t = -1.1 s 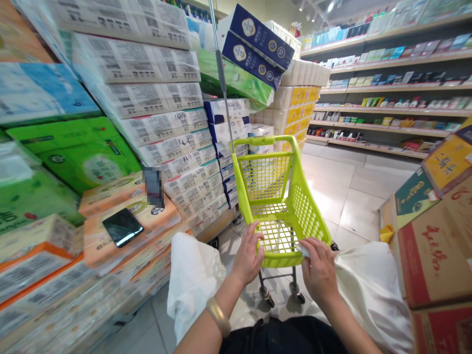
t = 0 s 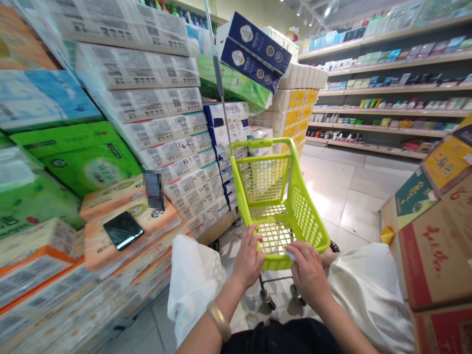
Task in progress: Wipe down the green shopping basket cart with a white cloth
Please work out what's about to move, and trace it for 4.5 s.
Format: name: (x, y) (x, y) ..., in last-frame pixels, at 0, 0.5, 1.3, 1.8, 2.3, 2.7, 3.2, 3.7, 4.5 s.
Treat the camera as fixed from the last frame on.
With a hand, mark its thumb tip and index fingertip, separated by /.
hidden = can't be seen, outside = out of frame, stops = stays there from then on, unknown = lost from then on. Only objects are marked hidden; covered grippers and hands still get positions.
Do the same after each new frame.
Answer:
white cloth: (291, 255) (281, 257) (311, 250) (304, 252) (288, 255) (268, 262) (276, 260) (308, 254) (282, 261)
right hand: (296, 261)/(284, 248) (289, 264)/(277, 251) (312, 256)/(302, 244) (307, 257)/(297, 245) (293, 263)/(281, 249) (281, 269)/(266, 254) (288, 264)/(275, 252) (313, 256)/(304, 252) (291, 261)/(276, 255)

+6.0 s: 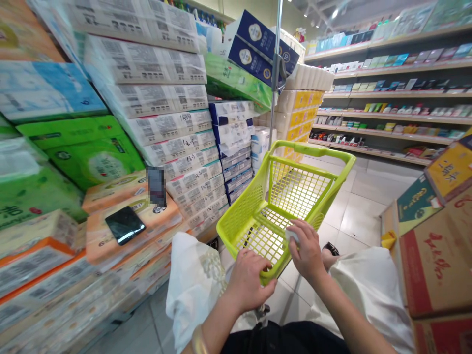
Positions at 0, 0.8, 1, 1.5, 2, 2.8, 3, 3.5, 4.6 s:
white cloth: (292, 236) (270, 266) (265, 256) (278, 254) (279, 251) (287, 240) (266, 267) (271, 262) (284, 241)
left hand: (275, 282)/(271, 274) (270, 283)/(267, 275) (268, 281)/(266, 275) (271, 282)/(264, 277) (266, 277)/(260, 275) stops
right hand: (290, 242)/(283, 235) (265, 262)/(257, 261) (266, 259)/(259, 252) (276, 256)/(269, 250) (276, 249)/(272, 247) (277, 240)/(276, 244) (265, 258)/(265, 262) (267, 253)/(266, 257) (276, 241)/(273, 244)

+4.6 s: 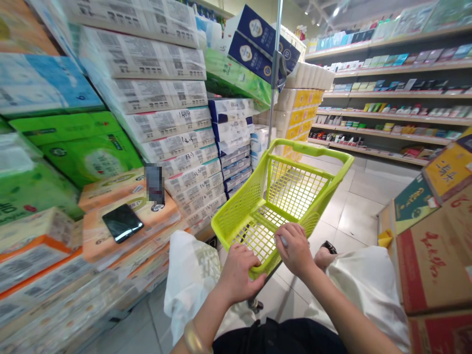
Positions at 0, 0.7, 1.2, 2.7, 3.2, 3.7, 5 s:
white cloth: (283, 240) (277, 254) (282, 247) (274, 225) (279, 223) (275, 227) (278, 226)
left hand: (264, 276)/(257, 273) (266, 276)/(258, 275) (269, 273)/(260, 275) (261, 254)/(264, 227) (259, 253)/(260, 229) (258, 255)/(260, 231) (255, 257)/(258, 234)
right hand: (275, 240)/(272, 243) (272, 246)/(271, 251) (275, 243)/(275, 247) (276, 220)/(274, 223) (280, 219)/(277, 221) (275, 223)/(272, 225) (276, 223)/(274, 224)

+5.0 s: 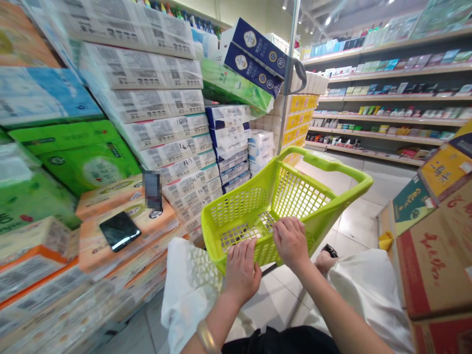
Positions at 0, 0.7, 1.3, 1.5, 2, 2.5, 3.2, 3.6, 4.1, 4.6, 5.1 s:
green shopping basket cart: (280, 209) (279, 210) (280, 210) (280, 209) (280, 209) (281, 209) (280, 211) (288, 214) (296, 218) (294, 220) (291, 221)
white cloth: (277, 231) (285, 225) (275, 230) (269, 234) (273, 232) (276, 231) (302, 219) (305, 222) (310, 227) (315, 232) (318, 233)
left hand: (254, 263)/(256, 240) (254, 263)/(257, 239) (254, 264)/(256, 240) (252, 265)/(255, 240) (253, 265)/(256, 240) (254, 265)/(257, 240) (254, 266)/(259, 242) (252, 261)/(258, 243) (241, 239)/(246, 229) (288, 253)/(294, 223) (283, 256)/(289, 228)
right hand: (274, 228)/(272, 229) (280, 223)/(278, 225) (274, 228)/(272, 230) (269, 231)/(266, 233) (272, 229)/(270, 231) (274, 228)/(272, 230) (299, 216)/(298, 220) (296, 221)/(296, 226) (339, 216)/(338, 217) (317, 225)/(314, 225) (318, 226)/(314, 223)

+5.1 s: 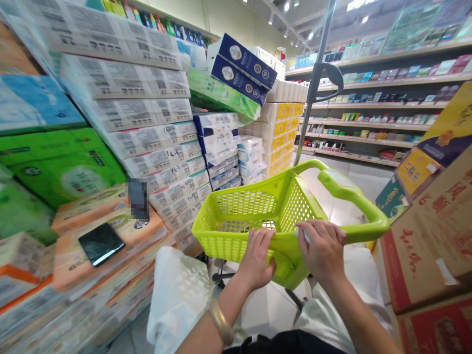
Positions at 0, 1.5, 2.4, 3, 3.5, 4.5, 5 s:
green shopping basket cart: (279, 225) (267, 225) (267, 227) (267, 236) (283, 233) (281, 212) (278, 207)
white cloth: (303, 235) (311, 228) (347, 244) (331, 293) (305, 292) (299, 229) (281, 217)
left hand: (272, 260)/(277, 232) (261, 260)/(267, 234) (247, 251)/(254, 236) (230, 241)/(238, 228) (243, 233)/(247, 217) (273, 257)/(267, 244) (278, 240)/(270, 238)
right hand: (303, 228)/(299, 226) (313, 221)/(309, 218) (341, 237)/(334, 234) (322, 284)/(313, 277) (300, 280)/(292, 278) (297, 225)/(291, 221) (279, 210)/(275, 214)

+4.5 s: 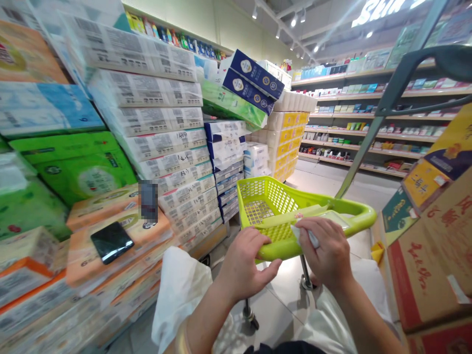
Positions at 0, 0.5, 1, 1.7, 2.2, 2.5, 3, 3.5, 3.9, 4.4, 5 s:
green shopping basket cart: (288, 218) (284, 213) (282, 212) (281, 215) (277, 215) stops
white cloth: (305, 235) (287, 223) (288, 224) (309, 225) (308, 227) (293, 233) (295, 233) (300, 233) (287, 232) (279, 226) (283, 212)
left hand: (280, 262)/(273, 249) (284, 245)/(276, 243) (281, 249)/(270, 243) (275, 250)/(264, 244) (271, 248)/(261, 245) (268, 250)/(261, 246) (264, 250)/(257, 247) (261, 251)/(255, 249) stops
right hand: (304, 231)/(297, 227) (285, 216)/(281, 220) (285, 219)/(280, 219) (305, 224)/(297, 220) (304, 225)/(296, 219) (293, 232)/(285, 224) (298, 233)/(290, 225) (300, 232)/(291, 225) (293, 234)/(284, 227) (281, 220)/(274, 219) (279, 210)/(277, 218)

